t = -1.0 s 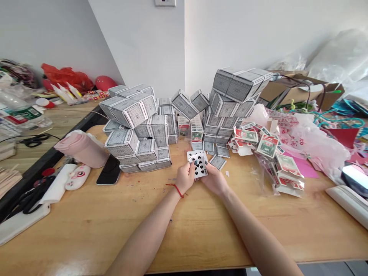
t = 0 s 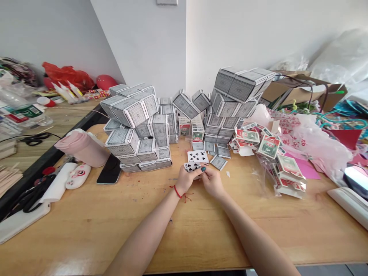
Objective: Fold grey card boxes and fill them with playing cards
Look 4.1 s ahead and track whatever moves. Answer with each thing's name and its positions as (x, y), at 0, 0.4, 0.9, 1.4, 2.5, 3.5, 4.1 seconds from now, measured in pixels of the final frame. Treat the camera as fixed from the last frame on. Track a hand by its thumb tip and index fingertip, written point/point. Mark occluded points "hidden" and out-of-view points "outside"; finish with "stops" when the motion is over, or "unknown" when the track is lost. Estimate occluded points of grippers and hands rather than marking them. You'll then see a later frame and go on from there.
left hand: (204, 169)/(206, 165) (200, 164)/(202, 165) (194, 162)/(194, 159) (195, 163)/(196, 156) (194, 163)/(195, 156) (193, 165)/(194, 165) (192, 165)/(194, 165)
right hand: (201, 172)/(197, 175) (197, 172)/(199, 179) (204, 166)/(204, 158) (206, 164)/(203, 163) (205, 164)/(202, 159) (205, 167)/(203, 165) (207, 167)/(204, 167)

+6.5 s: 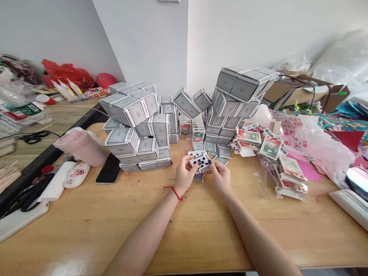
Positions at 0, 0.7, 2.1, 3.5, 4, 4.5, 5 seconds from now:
spade playing card with grey back: (201, 163) (198, 166) (199, 167) (199, 168) (199, 169) stops
left hand: (198, 164)/(194, 159) (193, 162)/(190, 157) (192, 162)/(193, 171) (193, 165)/(198, 162) (192, 166)/(198, 164) (191, 166)/(196, 169) (198, 166)/(198, 167)
right hand: (209, 163)/(205, 163) (206, 164)/(207, 162) (202, 166)/(204, 165) stops

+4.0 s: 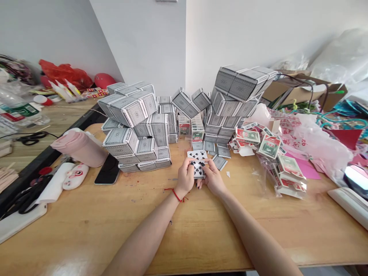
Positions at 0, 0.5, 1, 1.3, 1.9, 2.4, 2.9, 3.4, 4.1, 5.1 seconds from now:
left hand: (192, 166)/(197, 164) (191, 166)/(195, 169) (198, 166)/(198, 167) (195, 163)/(194, 160) (197, 165)/(200, 161) (201, 167)/(204, 166) (199, 164)/(203, 165) (199, 164)/(203, 166) (199, 164)/(200, 164) (196, 163)/(198, 161)
right hand: (202, 166)/(202, 163) (202, 167)/(203, 166) (202, 165)/(201, 166) (203, 166)/(202, 166) (201, 168)/(197, 171) (200, 168)/(195, 171) (198, 170)/(195, 174) (198, 173)/(196, 175) (200, 171)/(193, 167) (202, 167)/(206, 163)

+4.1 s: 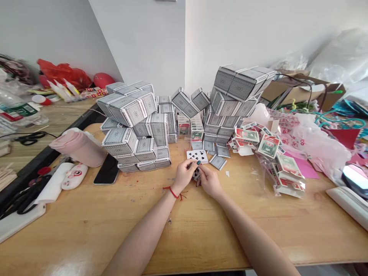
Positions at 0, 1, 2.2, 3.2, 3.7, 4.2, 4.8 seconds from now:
spade playing card with grey back: (197, 172) (198, 168) (198, 165) (201, 169) (205, 170) (208, 169) (212, 166)
spade playing card with grey back: hidden hidden hidden hidden (197, 164) (186, 157) (193, 157)
left hand: (198, 163)/(200, 164) (195, 163)/(198, 160) (190, 161)/(193, 160) (195, 164)/(198, 161) (197, 164)/(197, 160) (185, 158)/(183, 156) (187, 160)/(187, 158)
right hand: (199, 170)/(192, 167) (201, 167)/(205, 163) (203, 162)/(195, 162) (203, 163)/(197, 164) (204, 167)/(202, 162) (210, 159)/(204, 161) (219, 158)/(208, 160)

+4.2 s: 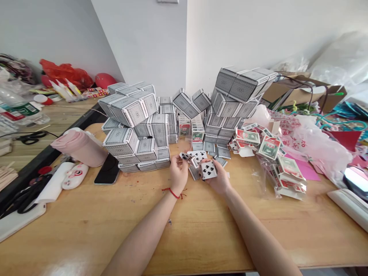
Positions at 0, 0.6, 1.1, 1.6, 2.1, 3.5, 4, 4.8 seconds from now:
spade playing card with grey back: (186, 158) (193, 157) (199, 163) (202, 166) hidden hidden hidden hidden
left hand: (186, 159)/(184, 157) (188, 161)/(188, 158) (201, 170)/(198, 165) (203, 175)/(200, 174) (205, 179)/(205, 175) (205, 178)/(207, 161) stops
right hand: (211, 160)/(205, 162) (220, 159)/(209, 160) (217, 159)/(207, 156) (212, 161)/(206, 157) (207, 163)/(204, 158) (207, 162)/(203, 161) (206, 162)/(205, 160) (205, 164)/(206, 160)

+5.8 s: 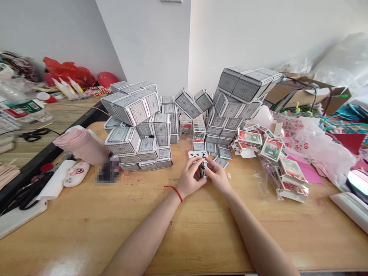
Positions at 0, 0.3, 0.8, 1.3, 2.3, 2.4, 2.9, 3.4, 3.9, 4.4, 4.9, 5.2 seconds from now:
spade playing card with grey back: (203, 169) (203, 170) (205, 169) (205, 170) (204, 165) (204, 166) (207, 163) (207, 163) (208, 164) (206, 165) (204, 165) (203, 165)
left hand: (203, 177)/(205, 160) (203, 178)/(207, 160) (207, 179)/(207, 160) (208, 179)/(208, 161) (202, 167)/(202, 157) (203, 169)/(203, 159) (204, 171)/(201, 154) (206, 175)/(203, 157) (207, 176)/(205, 159) (206, 176)/(205, 160) (203, 173)/(203, 158) (202, 173)/(202, 158)
right hand: (203, 167)/(202, 157) (205, 168)/(201, 159) (206, 167)/(204, 160) (206, 168)/(204, 158) (202, 177)/(205, 155) (202, 177)/(205, 157) (203, 173)/(206, 155) (212, 166)/(209, 152) (214, 168)/(209, 151) (214, 167)/(207, 153) (209, 164)/(202, 160) (208, 165)/(203, 164)

